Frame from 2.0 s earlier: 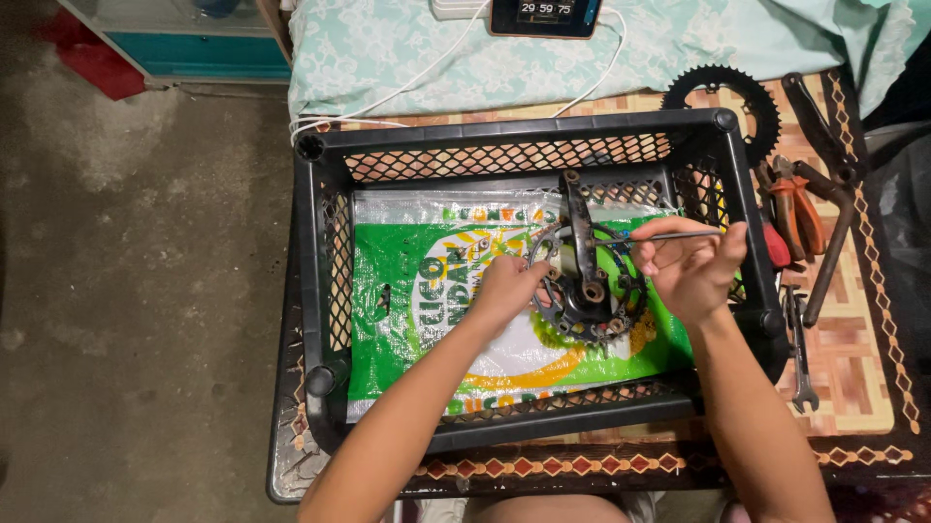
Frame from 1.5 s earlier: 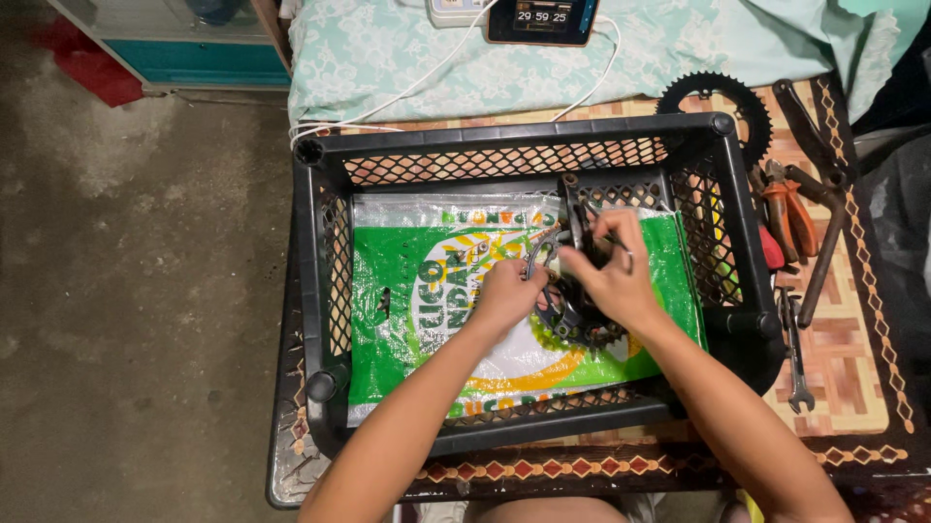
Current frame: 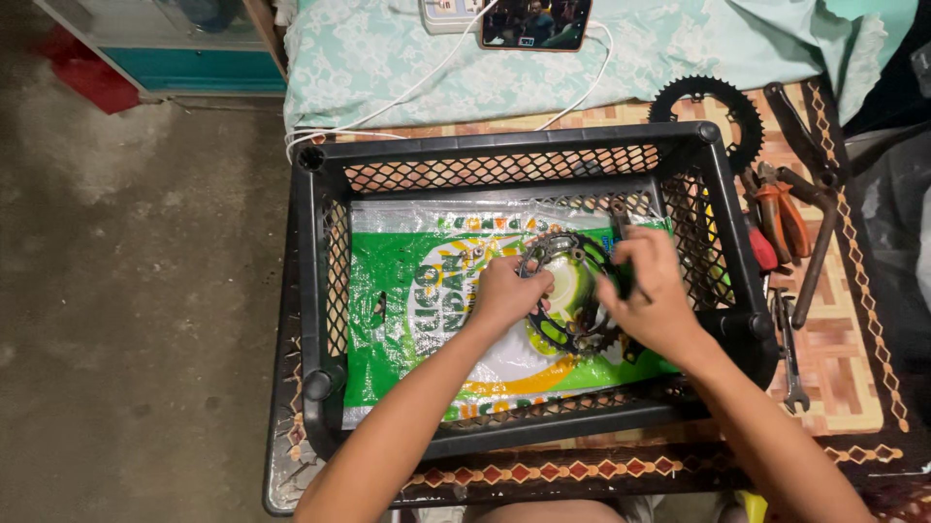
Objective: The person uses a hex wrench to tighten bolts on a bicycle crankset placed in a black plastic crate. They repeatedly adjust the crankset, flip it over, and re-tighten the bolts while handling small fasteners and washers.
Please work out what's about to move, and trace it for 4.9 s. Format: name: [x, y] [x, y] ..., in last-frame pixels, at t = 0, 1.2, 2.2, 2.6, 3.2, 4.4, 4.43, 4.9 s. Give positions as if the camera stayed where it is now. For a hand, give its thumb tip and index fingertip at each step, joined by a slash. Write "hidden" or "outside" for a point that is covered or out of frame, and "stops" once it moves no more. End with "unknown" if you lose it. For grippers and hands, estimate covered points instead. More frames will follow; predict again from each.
long hex wrench: [628, 279] [632, 233] [623, 245] [618, 249] [615, 242] hidden hidden hidden
left hand: [550, 276]/[545, 282] [527, 277]/[535, 263] [543, 254]/[547, 240] [544, 256]/[552, 246] [544, 247]/[551, 241] [528, 254]/[515, 256] [528, 254]/[515, 256] [548, 257]/[540, 258]
right hand: [604, 278]/[620, 257] [611, 243]/[628, 236] [650, 243]/[621, 240] [637, 251]/[613, 243] [616, 246]/[605, 236] [620, 255]/[624, 251] [621, 262]/[623, 256] [599, 268]/[603, 218]

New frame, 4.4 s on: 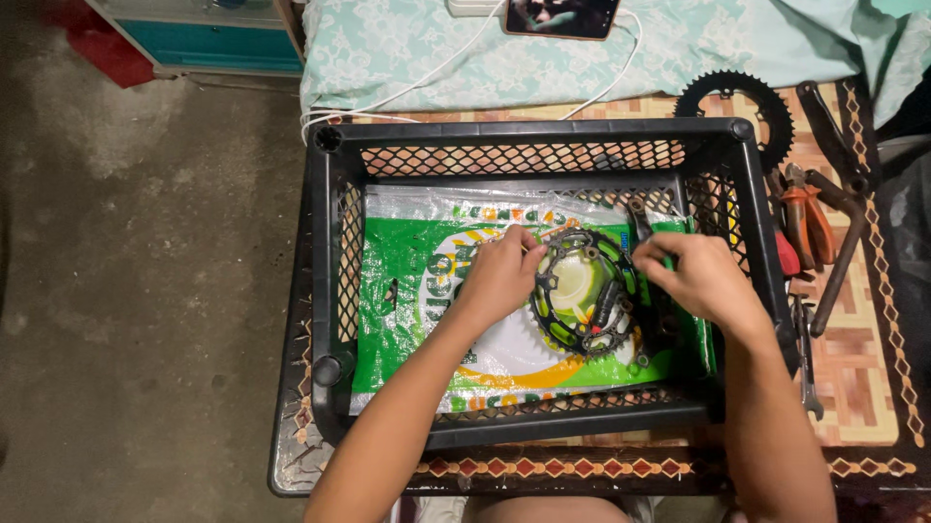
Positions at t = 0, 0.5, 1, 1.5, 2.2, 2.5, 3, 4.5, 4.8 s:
metal bicycle chainring: [583, 292] [602, 297] [617, 302] [646, 300] [640, 299] [638, 297] [656, 300] [550, 337] [547, 329]
left hand: [543, 247]/[530, 249] [565, 251]/[556, 252] [558, 257]/[556, 247] [553, 251]/[556, 245] [632, 279]/[618, 282] [621, 275]/[614, 279] [611, 259]/[618, 252] [453, 206]/[446, 200] [506, 242]/[503, 235]
right hand: [639, 260]/[642, 253] [617, 266]/[624, 213] [622, 261]/[622, 224] [649, 258]/[647, 227] [647, 255]/[648, 228] [648, 258]/[646, 229] [660, 257]/[652, 224] [540, 304]/[537, 263] [532, 302]/[532, 255]

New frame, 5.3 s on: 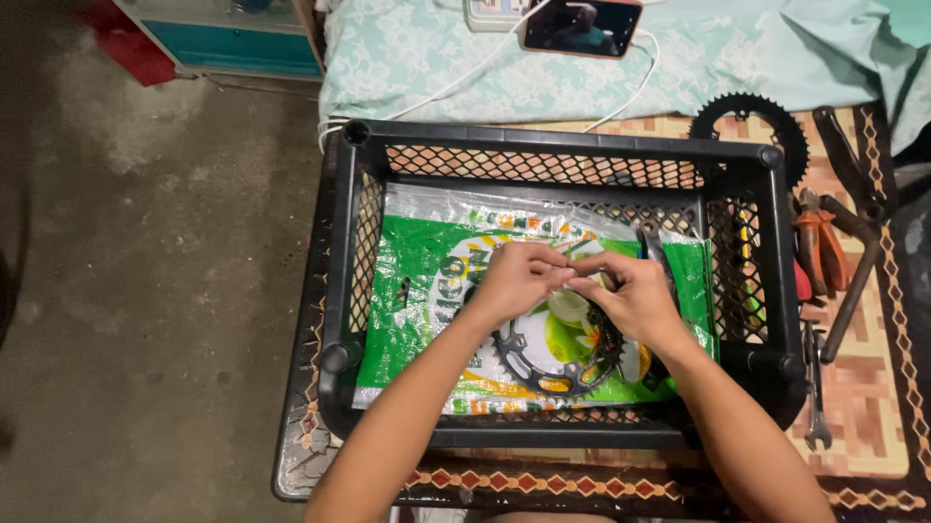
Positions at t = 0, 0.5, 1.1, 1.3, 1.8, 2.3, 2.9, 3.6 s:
black bicycle crank arm: [662, 291] [662, 291] [662, 291] [662, 291] [662, 291] [662, 291] [662, 291] [664, 311]
left hand: [569, 274]/[565, 264] [524, 256]/[526, 247] [526, 273]/[522, 265] [521, 271]/[522, 261] [532, 277]/[540, 270] [543, 290]/[545, 280] [530, 299]/[527, 278] [482, 287]/[480, 277]
right hand: [573, 281]/[574, 264] [600, 261]/[593, 246] [591, 266]/[592, 255] [589, 264]/[590, 255] [588, 263]/[590, 252] [586, 264]/[588, 255] [586, 262]/[589, 252] [632, 240]/[633, 229]

